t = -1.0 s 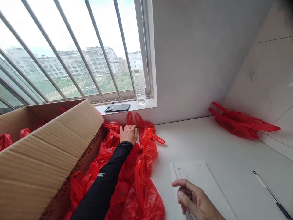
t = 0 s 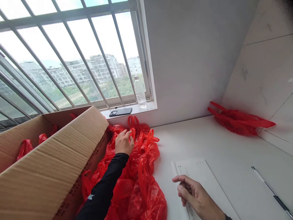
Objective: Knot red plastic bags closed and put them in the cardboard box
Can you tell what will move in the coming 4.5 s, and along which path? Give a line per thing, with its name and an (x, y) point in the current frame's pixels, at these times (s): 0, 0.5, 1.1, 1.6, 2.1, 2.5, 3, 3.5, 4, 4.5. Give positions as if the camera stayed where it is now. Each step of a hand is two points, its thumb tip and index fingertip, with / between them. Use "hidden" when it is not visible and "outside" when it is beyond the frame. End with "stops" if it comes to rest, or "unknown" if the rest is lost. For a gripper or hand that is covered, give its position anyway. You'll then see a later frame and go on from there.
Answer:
small knotted red plastic bag: (112, 145) (115, 146) (150, 168) (175, 182) (190, 186) (194, 187) (191, 184) (176, 176) (120, 136) (116, 140)
left hand: (131, 137)/(131, 132) (116, 142)/(117, 139) (152, 160)/(157, 152) (153, 168)/(151, 173) (162, 172)/(161, 162) (165, 184)/(162, 191) (181, 178)/(182, 191) (170, 162)/(168, 158) (115, 129)/(116, 125) (118, 137)/(116, 136)
right hand: (178, 183)/(173, 183) (177, 184)/(173, 182) (186, 183)/(182, 165) (195, 172)/(187, 177) (210, 162)/(209, 173) (210, 161)/(208, 172) (211, 169)/(212, 184) (215, 181)/(204, 180) (205, 177)/(194, 175) (198, 176)/(188, 181)

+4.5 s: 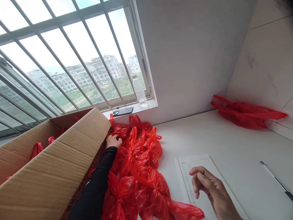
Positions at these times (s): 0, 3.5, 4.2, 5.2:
small knotted red plastic bag: (119, 139) (119, 150) stops
knotted red plastic bag with long handles: (247, 117) (223, 130) (176, 194) (178, 207)
right hand: (199, 173)/(190, 177) (228, 122)/(227, 119) (184, 179)/(177, 172) (193, 173)/(188, 168)

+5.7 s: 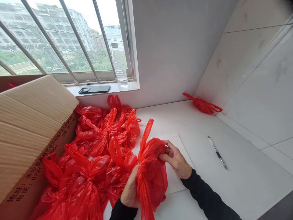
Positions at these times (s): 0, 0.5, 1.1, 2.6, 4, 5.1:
knotted red plastic bag with long handles: (151, 172) (153, 174) (152, 172) (148, 169) (147, 157) (155, 167)
left hand: (145, 164)/(154, 161) (146, 164)/(152, 162) (147, 165)/(153, 163) (142, 168)/(141, 153) (149, 168)/(144, 152) (151, 178)/(149, 159)
right hand: (159, 155)/(158, 146) (162, 150)/(160, 152) (161, 153)/(156, 148) (161, 156)/(154, 147) (158, 160)/(155, 145) (164, 148)/(160, 146)

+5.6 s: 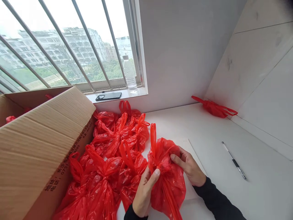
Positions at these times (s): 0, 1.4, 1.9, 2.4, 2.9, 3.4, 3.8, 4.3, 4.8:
knotted red plastic bag with long handles: (166, 172) hidden (112, 120) stops
knotted red plastic bag: (215, 109) (215, 109) (211, 103) (198, 109) (143, 128) (158, 123) (169, 123) (155, 124) (151, 123)
right hand: (172, 155)/(170, 155) (170, 152)/(164, 153) (204, 111)/(202, 109) (202, 102)/(198, 100) (171, 117)/(165, 113) (163, 121)/(160, 120) (174, 115)/(172, 119) (166, 124)/(163, 122) (154, 131)/(155, 130)

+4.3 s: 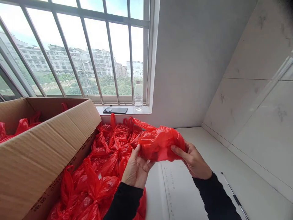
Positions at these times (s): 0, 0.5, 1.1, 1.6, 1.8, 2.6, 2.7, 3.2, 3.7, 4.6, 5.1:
knotted red plastic bag: (161, 144) (157, 143) (156, 146) (157, 146) (159, 145) (163, 149) (162, 149) (160, 153) (159, 154) (152, 149) (155, 146)
left hand: (143, 145)/(146, 140) (151, 149)/(145, 140) (150, 146)/(147, 141) (155, 156)/(151, 145) (156, 154)/(153, 145) (154, 147)/(155, 144) (156, 150)/(155, 144) (156, 153)/(153, 148) (159, 155)/(156, 146) (149, 147)/(146, 142) (154, 151)/(153, 144)
right hand: (173, 146)/(169, 143) (162, 151)/(162, 150) (164, 146)/(159, 143) (162, 149)/(161, 148) (164, 146)/(161, 139) (164, 148)/(161, 142) (164, 147)/(160, 140) (162, 149)/(158, 146) (161, 148)/(158, 143) (155, 160)/(151, 152) (160, 155)/(154, 147)

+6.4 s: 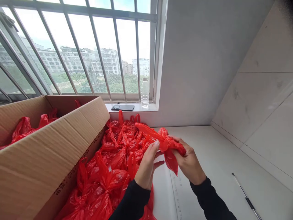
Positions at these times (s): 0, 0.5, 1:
knotted red plastic bag: (167, 147) (150, 143) (137, 123)
left hand: (158, 144)/(162, 143) (145, 132)/(148, 134) (141, 121)/(138, 120)
right hand: (169, 148)/(166, 137) (173, 146)/(167, 141) (187, 135)/(180, 132)

